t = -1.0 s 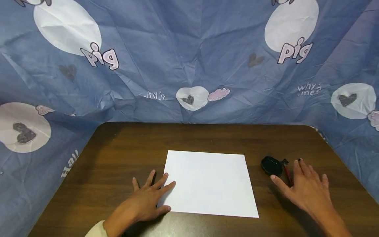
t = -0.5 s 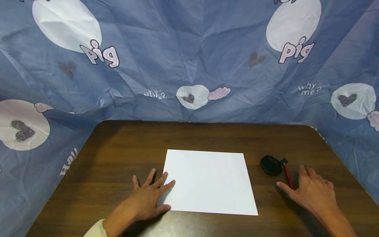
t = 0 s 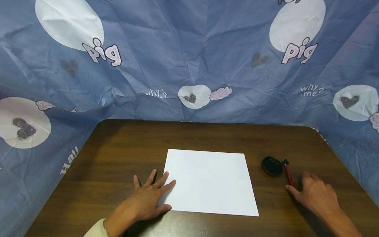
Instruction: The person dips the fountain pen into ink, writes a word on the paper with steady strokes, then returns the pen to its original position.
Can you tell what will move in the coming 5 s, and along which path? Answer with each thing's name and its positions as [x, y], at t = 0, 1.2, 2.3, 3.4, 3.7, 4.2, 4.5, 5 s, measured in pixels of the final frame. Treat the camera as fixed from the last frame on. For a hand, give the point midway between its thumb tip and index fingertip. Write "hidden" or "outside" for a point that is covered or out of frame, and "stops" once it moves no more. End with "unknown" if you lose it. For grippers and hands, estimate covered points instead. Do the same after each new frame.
red fountain pen: [290, 178] [291, 176] [297, 163] [302, 162] [302, 160] [303, 161] [302, 161] [303, 166]
right hand: [289, 177] [287, 174] [291, 162] [290, 156] [291, 156] [292, 154] [291, 154] [288, 157]

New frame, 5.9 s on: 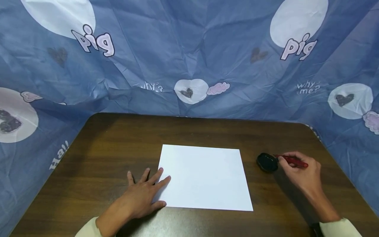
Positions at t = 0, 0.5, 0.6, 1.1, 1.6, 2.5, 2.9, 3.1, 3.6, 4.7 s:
red fountain pen: [293, 161] [288, 162] [287, 162] [285, 161] [285, 162] [285, 162] [286, 163] [285, 163] [283, 164] [251, 151]
white sheet of paper: [203, 176] [203, 176] [203, 176] [203, 176] [203, 176] [203, 177] [195, 172] [198, 174] [202, 177] [202, 177]
right hand: [275, 155] [271, 158] [271, 159] [269, 160] [270, 162] [268, 159] [269, 158] [268, 159] [266, 160] [236, 149]

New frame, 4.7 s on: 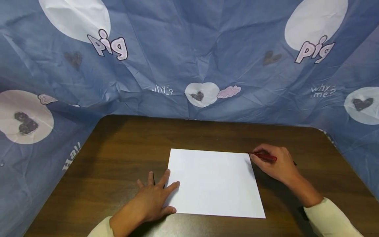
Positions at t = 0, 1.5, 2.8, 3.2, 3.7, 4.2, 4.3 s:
red fountain pen: [263, 156] [197, 154] [194, 157] [195, 156] [197, 156] stops
right hand: [248, 153] [187, 153] [184, 158] [185, 158] [186, 158] [188, 158] [189, 158]

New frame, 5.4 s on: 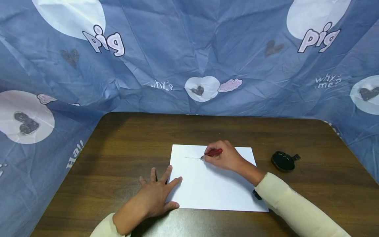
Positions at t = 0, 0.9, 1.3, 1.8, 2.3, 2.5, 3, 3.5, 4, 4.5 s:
red fountain pen: [213, 153] [236, 155] [244, 156] [244, 156] [244, 156] [239, 154] [219, 149] [218, 150] [219, 151] [218, 154]
right hand: [201, 155] [222, 157] [230, 157] [230, 158] [230, 157] [225, 153] [208, 149] [207, 150] [207, 151] [207, 153]

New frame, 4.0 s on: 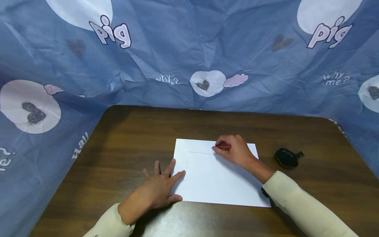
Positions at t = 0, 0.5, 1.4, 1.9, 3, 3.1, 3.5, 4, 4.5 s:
red fountain pen: [223, 147] [222, 149] [214, 158] [209, 164] [208, 165] [213, 158] [222, 154] stops
right hand: [211, 146] [211, 148] [204, 158] [197, 163] [196, 166] [200, 159] [209, 153] stops

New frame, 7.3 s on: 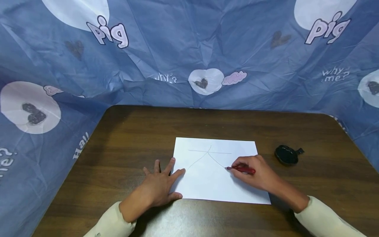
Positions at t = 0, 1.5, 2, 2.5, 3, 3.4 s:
red fountain pen: [242, 169] [256, 164] [266, 161] [285, 153] [304, 150] [314, 151]
right hand: [226, 168] [239, 161] [250, 157] [269, 149] [286, 146] [301, 147]

